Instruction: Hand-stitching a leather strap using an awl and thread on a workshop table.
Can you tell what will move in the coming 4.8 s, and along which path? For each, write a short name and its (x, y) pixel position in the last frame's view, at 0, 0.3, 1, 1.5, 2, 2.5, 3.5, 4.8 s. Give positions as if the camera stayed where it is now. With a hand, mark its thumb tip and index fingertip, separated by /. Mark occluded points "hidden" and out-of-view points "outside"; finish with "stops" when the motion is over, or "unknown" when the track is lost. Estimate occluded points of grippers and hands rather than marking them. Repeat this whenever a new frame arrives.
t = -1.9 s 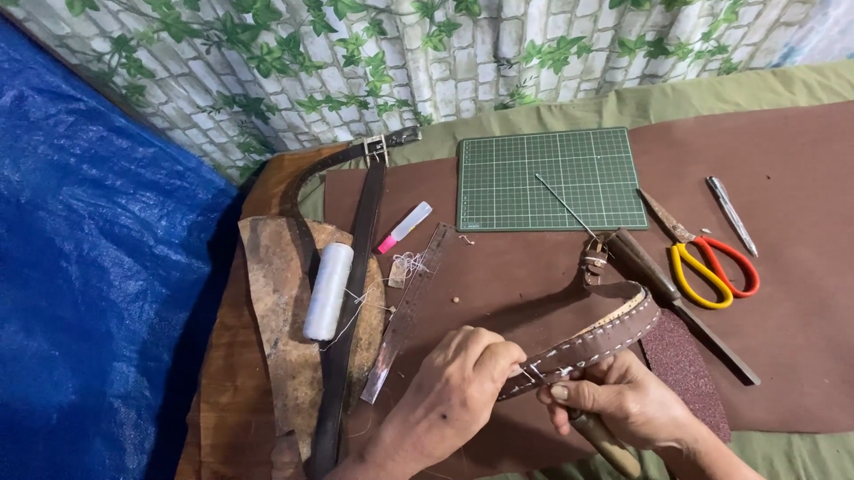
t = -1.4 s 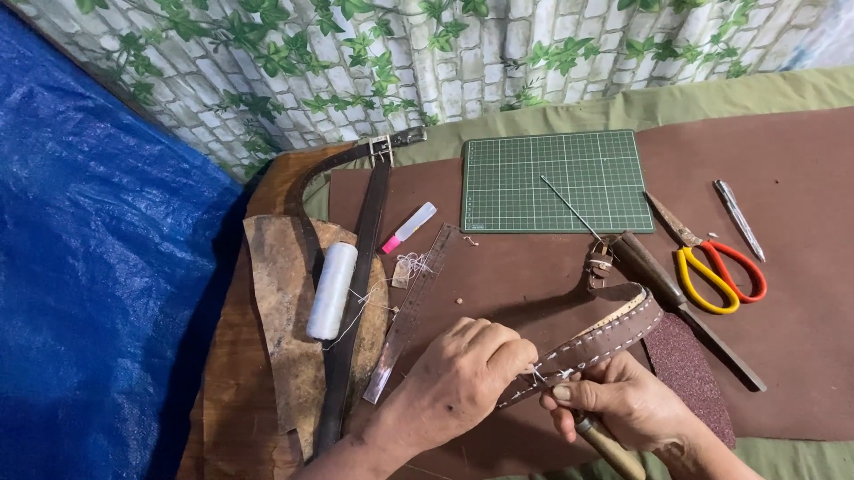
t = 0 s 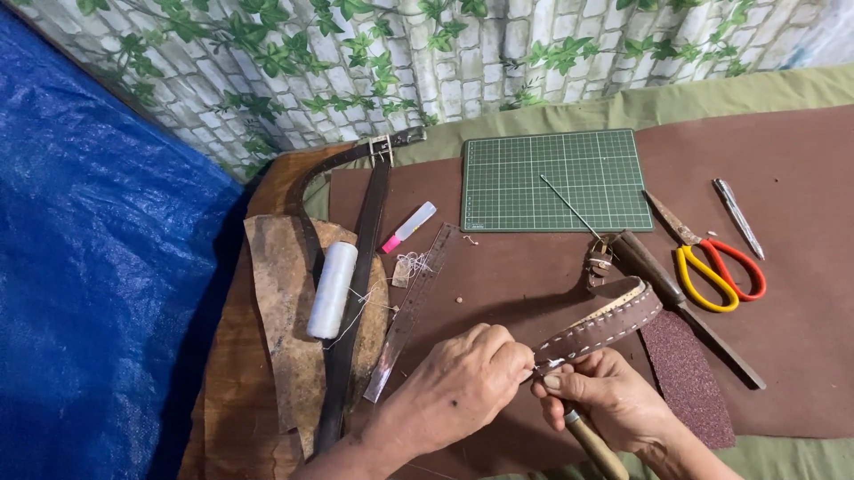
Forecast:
brown leather strap with white stitching: (587, 335) (587, 344) (569, 331) (574, 327) (568, 328) (551, 321) (547, 317) (584, 215)
awl with light wooden handle: (591, 441) (595, 454) (590, 444) (587, 441) (588, 443) (605, 448) hidden (546, 237)
left hand: (517, 363)/(511, 372) (528, 352)/(530, 358) (504, 359)/(504, 359) (506, 410)/(511, 409) (511, 351)/(514, 324) (524, 378)/(523, 366) (526, 347)/(534, 349) (561, 233)/(569, 233)
right hand: (547, 380)/(539, 391) (542, 398)/(534, 407) (545, 373)/(547, 379) (541, 370)/(553, 379) (529, 369)/(530, 383) (544, 395)/(549, 392) (562, 377)/(551, 378) (588, 262)/(579, 250)

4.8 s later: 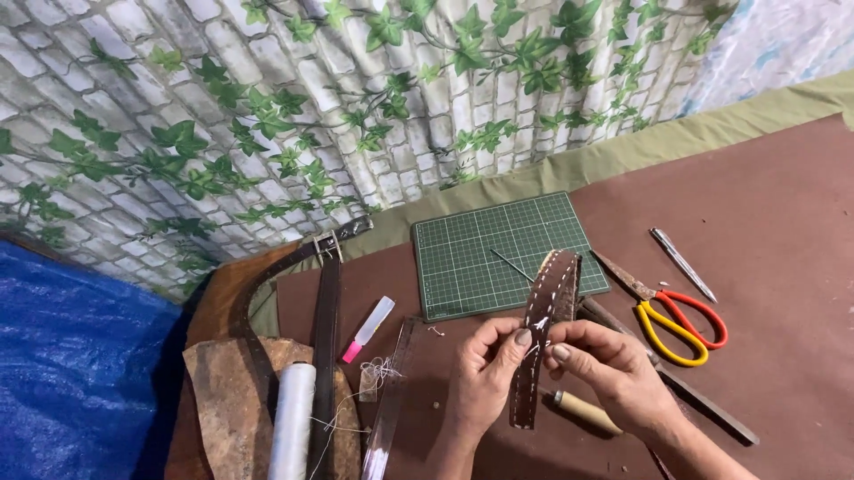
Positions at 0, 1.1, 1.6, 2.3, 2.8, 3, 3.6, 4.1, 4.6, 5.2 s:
left hand: (527, 335)/(535, 330) (523, 335)/(530, 329) (528, 339)/(533, 337) (529, 338)/(534, 333) (528, 338)/(534, 330) (534, 342)/(539, 338) (531, 339)/(531, 339) (548, 343)/(546, 343) (541, 341)/(542, 340) (526, 333)/(527, 336)
right hand: (560, 354)/(549, 341) (553, 349)/(546, 349) (560, 346)/(560, 341) (563, 345)/(552, 326) (560, 353)/(557, 339) (571, 346)/(571, 346) (590, 330)/(581, 326) (651, 357)/(639, 358) (597, 350)/(569, 315) (607, 370)/(601, 371)

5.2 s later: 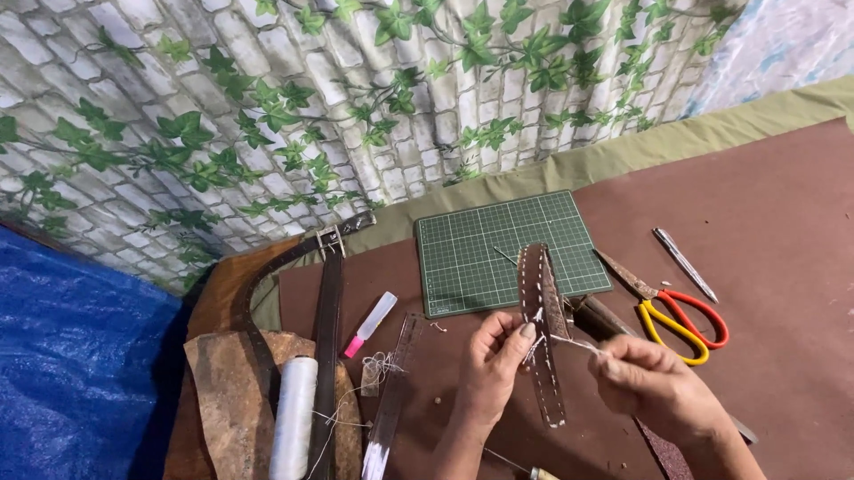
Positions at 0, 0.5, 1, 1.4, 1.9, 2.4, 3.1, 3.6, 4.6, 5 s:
brown leather strap with white stitching: (535, 301) (520, 298) (540, 312) (538, 328) (513, 320) (504, 329) (514, 386) (512, 362) (518, 375) (526, 338)
awl with light wooden handle: (540, 473) (540, 473) (540, 473) (540, 473) (540, 473) (588, 466) (650, 393) (646, 385) (664, 414) (657, 404)
left hand: (531, 331)/(532, 333) (523, 323)/(522, 330) (567, 344)/(563, 339) (574, 362)/(585, 333) (531, 327)/(538, 314) (538, 335)/(543, 319) (565, 362)/(571, 352) (570, 362)/(560, 336) (586, 379)/(584, 359) (569, 367)/(569, 366)
right hand: (610, 368)/(605, 370) (691, 298)/(682, 292) (577, 384)/(586, 336) (593, 371)/(583, 348) (534, 468)/(535, 439) (578, 464)/(570, 462) (591, 384)/(600, 355) (598, 370)/(593, 347) (598, 398)/(609, 365) (598, 401)/(596, 350)

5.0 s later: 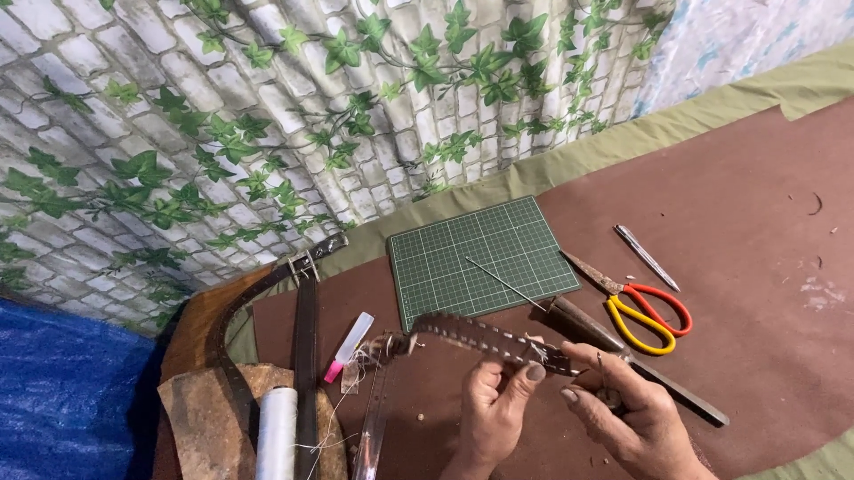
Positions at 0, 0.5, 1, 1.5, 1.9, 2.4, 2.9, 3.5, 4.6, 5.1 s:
brown leather strap with white stitching: (496, 344) (508, 328) (516, 333) (519, 332) (520, 339) (528, 339) (535, 339) (540, 340) (550, 346) (551, 345)
awl with light wooden handle: (608, 396) (582, 394) (569, 398) (559, 389) (561, 389) (564, 397) (564, 400) (561, 391) hidden hidden
left hand: (538, 368)/(539, 366) (512, 357)/(510, 387) (518, 363)/(524, 388) (511, 366)/(532, 345) (508, 364)/(537, 348) (522, 367)/(541, 367) (527, 374)/(539, 363) (535, 390)/(541, 362) (549, 395)/(554, 370) (543, 403)/(552, 360)
right hand: (570, 398)/(564, 349) (589, 404)/(550, 375) (571, 414)/(555, 375) (564, 408)/(550, 373) (564, 404)/(547, 368) (568, 404)/(551, 371) (568, 404)/(552, 371) (566, 395)/(553, 369) (569, 397)/(561, 371) (565, 407)/(554, 397)

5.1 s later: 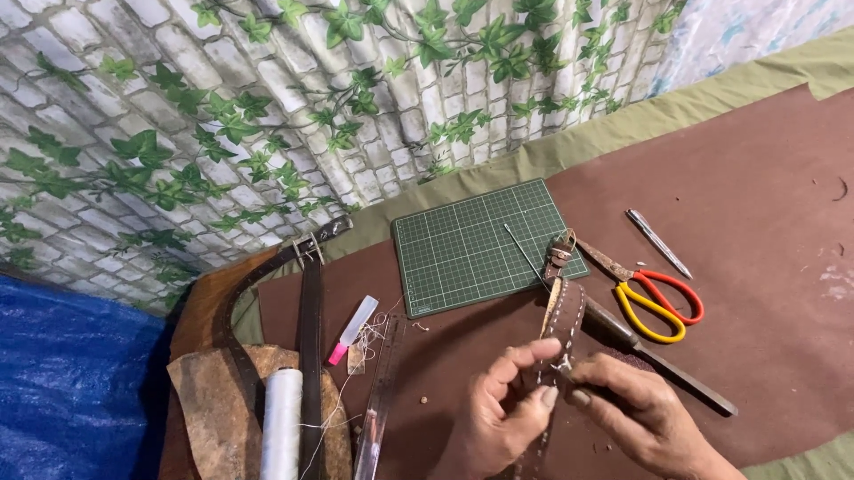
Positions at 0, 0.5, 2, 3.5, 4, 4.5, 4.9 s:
brown leather strap with white stitching: (560, 336) (536, 350) (516, 395) (503, 400) (508, 410) (500, 409) (488, 414)
left hand: (551, 395)/(561, 350) (514, 391)/(523, 358) (515, 429)/(514, 415) (535, 429)/(517, 425) (537, 446)/(526, 438) (534, 439)/(523, 442) (527, 443)/(512, 388)
right hand: (573, 400)/(562, 389) (554, 406)/(535, 399) (566, 441)/(566, 438) outside/(548, 413) (574, 476)/(547, 417) (571, 469)/(545, 418) (571, 466)/(542, 414)

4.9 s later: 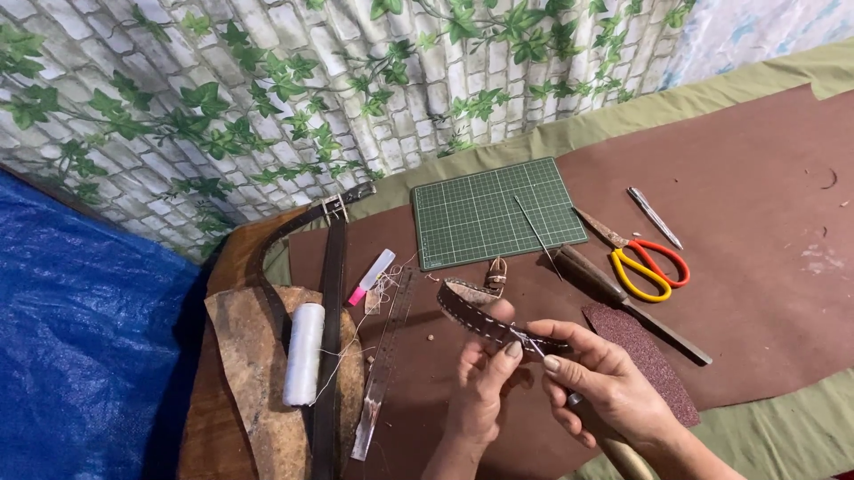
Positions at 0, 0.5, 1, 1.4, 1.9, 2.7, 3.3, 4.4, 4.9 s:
brown leather strap with white stitching: (484, 325) (478, 342) (481, 343) (481, 346) (478, 350) (475, 334) (515, 303) (507, 310) (507, 310)
awl with light wooden handle: (606, 437) (580, 436) (618, 421) (610, 423) (605, 424) (587, 416) (588, 379) (559, 376) (554, 375)
left hand: (515, 347)/(507, 309) (519, 353)/(505, 332) (524, 362)/(512, 335) (523, 352)/(507, 335) (524, 354)/(509, 336) (533, 358)/(523, 336) (504, 273)/(496, 271) (506, 304)/(506, 303) (506, 305)/(505, 303)
right hand: (550, 364)/(530, 328) (542, 367)/(530, 328) (552, 357)/(528, 327) (544, 359)/(519, 319) (541, 358)/(520, 324) (533, 355)/(522, 324) (540, 327)/(527, 307) (525, 324)/(522, 324) (521, 324)/(516, 326)

